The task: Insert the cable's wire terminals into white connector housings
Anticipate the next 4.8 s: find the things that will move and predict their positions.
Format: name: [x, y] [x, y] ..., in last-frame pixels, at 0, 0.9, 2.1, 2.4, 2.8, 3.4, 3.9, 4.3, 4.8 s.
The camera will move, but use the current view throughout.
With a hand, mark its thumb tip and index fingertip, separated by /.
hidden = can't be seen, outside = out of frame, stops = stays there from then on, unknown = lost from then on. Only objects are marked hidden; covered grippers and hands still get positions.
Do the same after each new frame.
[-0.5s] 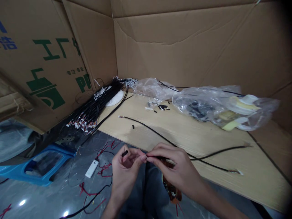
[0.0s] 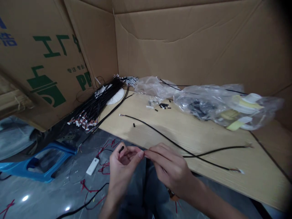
black cable with bare wire terminals: [196, 156] [195, 157] [199, 157] [197, 159] [199, 157] [199, 157] [199, 161] [200, 161] [202, 167]
short black sleeve: [121, 149] [138, 153] [146, 157] [146, 157] [148, 156] [148, 156] [150, 158] hidden hidden
left hand: [143, 151]/[129, 156] [137, 148]/[140, 163] [144, 158]/[149, 156] [140, 159]/[148, 156] [143, 158]/[148, 155] [142, 158]/[149, 155] [145, 160]/[151, 157] [143, 156]/[149, 155] [142, 160]/[145, 162]
right hand: [153, 156]/[142, 156] [153, 154]/[145, 156] [157, 158]/[150, 161] [154, 158]/[147, 161] [154, 155]/[150, 159] [156, 158]/[149, 163] [149, 165]/[149, 138] [160, 157]/[158, 161] [158, 159]/[155, 164]

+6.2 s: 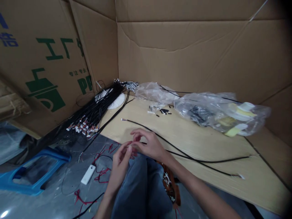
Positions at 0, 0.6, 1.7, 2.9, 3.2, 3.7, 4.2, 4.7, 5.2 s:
black cable with bare wire terminals: [192, 159] [194, 159] [200, 167] [202, 166] [201, 164] [202, 164] [206, 166] [208, 165] [210, 166]
short black sleeve: hidden hidden hidden hidden hidden [141, 155] [147, 158] [148, 158] [149, 160]
left hand: [133, 147]/[134, 144] [128, 150]/[129, 149] [137, 150]/[137, 151] [141, 153]/[140, 152] [140, 153]/[140, 152] [143, 155]/[142, 152] [148, 160]/[147, 156] stops
right hand: [131, 141]/[130, 136] [137, 142]/[138, 141] [144, 155]/[141, 158] [147, 155]/[142, 158] [148, 154]/[142, 157] [154, 156]/[148, 161] [156, 159]/[152, 164] [158, 164]/[153, 166] [159, 166]/[156, 174]

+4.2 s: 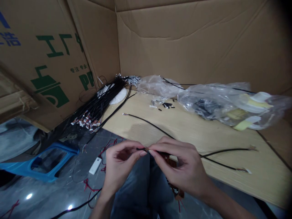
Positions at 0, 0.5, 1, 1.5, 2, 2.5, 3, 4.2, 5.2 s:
black cable with bare wire terminals: [203, 156] [205, 156] [206, 156] [206, 158] [199, 173] [212, 166] [219, 176] [212, 162] [203, 150]
left hand: [146, 151]/[144, 147] [145, 151]/[144, 147] [146, 150]/[144, 149] [147, 153]/[147, 150] [151, 152]/[155, 151] [145, 149]/[156, 146] [148, 155]/[156, 143] [157, 148]/[166, 142] unknown
right hand: [152, 150]/[148, 155] [155, 155]/[149, 156] [155, 157]/[151, 164] [154, 153]/[152, 160] [152, 149]/[146, 123] [163, 152]/[164, 159] [161, 156]/[160, 163] [167, 152]/[169, 154] [159, 104]/[159, 103]

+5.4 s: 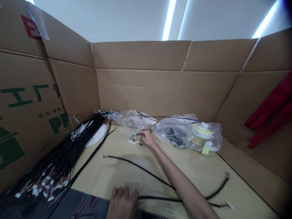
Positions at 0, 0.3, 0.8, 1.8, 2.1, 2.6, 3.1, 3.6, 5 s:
black cable with bare wire terminals: [182, 188] [180, 184] [179, 181] [179, 205] [179, 205] [175, 188] [170, 183] [167, 203] [153, 184]
black cable with white connectors on both ends: [157, 178] [157, 178] [157, 178] [157, 178] [175, 183] [169, 179] [153, 123] [170, 147] [158, 157]
right hand: [137, 134]/[137, 133] [132, 135]/[132, 133] [132, 134]/[132, 132] [122, 173]/[121, 164] [128, 159]/[131, 161] [129, 153]/[132, 154] [126, 100]/[127, 102] [131, 148]/[133, 150] [123, 193]/[119, 189]

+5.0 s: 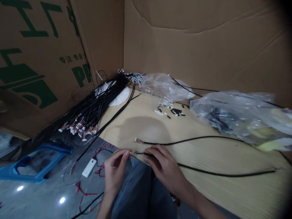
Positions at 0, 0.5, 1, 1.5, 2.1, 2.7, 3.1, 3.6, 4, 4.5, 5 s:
black cable with bare wire terminals: [205, 172] [209, 172] [246, 202] [262, 212] [261, 217] outside [267, 218] [264, 214] [258, 213] [262, 215] outside
small white connector housing: hidden hidden hidden hidden hidden hidden hidden [160, 177] [167, 181] [155, 177] [168, 175]
left hand: [129, 151]/[130, 151] [139, 156]/[141, 156] [155, 169]/[154, 158] [163, 175]/[167, 172] [163, 174]/[167, 171] [163, 171]/[167, 169] [166, 181]/[174, 177] [164, 179]/[173, 179] [169, 183]/[179, 181] [158, 176]/[157, 166] [163, 180]/[175, 176]
right hand: [148, 158]/[145, 153] [151, 161]/[148, 161] [164, 168]/[163, 178] [168, 177]/[165, 185] [168, 172]/[168, 182] [171, 166]/[173, 176] [171, 171]/[174, 171] [184, 177]/[178, 181] [185, 178]/[183, 179] [187, 176]/[186, 178] [186, 182]/[186, 185]

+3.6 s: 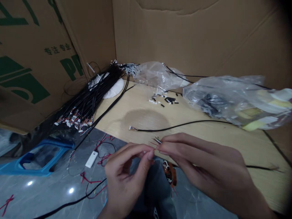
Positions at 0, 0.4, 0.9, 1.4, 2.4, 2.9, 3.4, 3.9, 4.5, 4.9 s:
black cable with bare wire terminals: [224, 166] [220, 166] [223, 168] [226, 168] [224, 201] [212, 190] [225, 189] [236, 182] [202, 154] [188, 144]
small white connector housing: [147, 152] [152, 154] [140, 150] [153, 149] [154, 142] [148, 136] [144, 140] [152, 149] [150, 157] [139, 147]
left hand: [151, 153]/[157, 151] [155, 156]/[162, 152] [144, 150]/[141, 140] [151, 155]/[156, 147] [154, 145]/[155, 141] [148, 139]/[145, 135] [145, 140]/[142, 136] [151, 151]/[153, 146] [148, 158]/[152, 155] [139, 149]/[139, 144]
right hand: [168, 150]/[161, 152] [168, 150]/[165, 150] [170, 149]/[167, 149] [168, 153]/[166, 153] [160, 148]/[161, 146] [152, 141]/[154, 137] [157, 147]/[151, 145] [159, 149]/[154, 150] [152, 154]/[151, 159] [142, 146]/[145, 151]

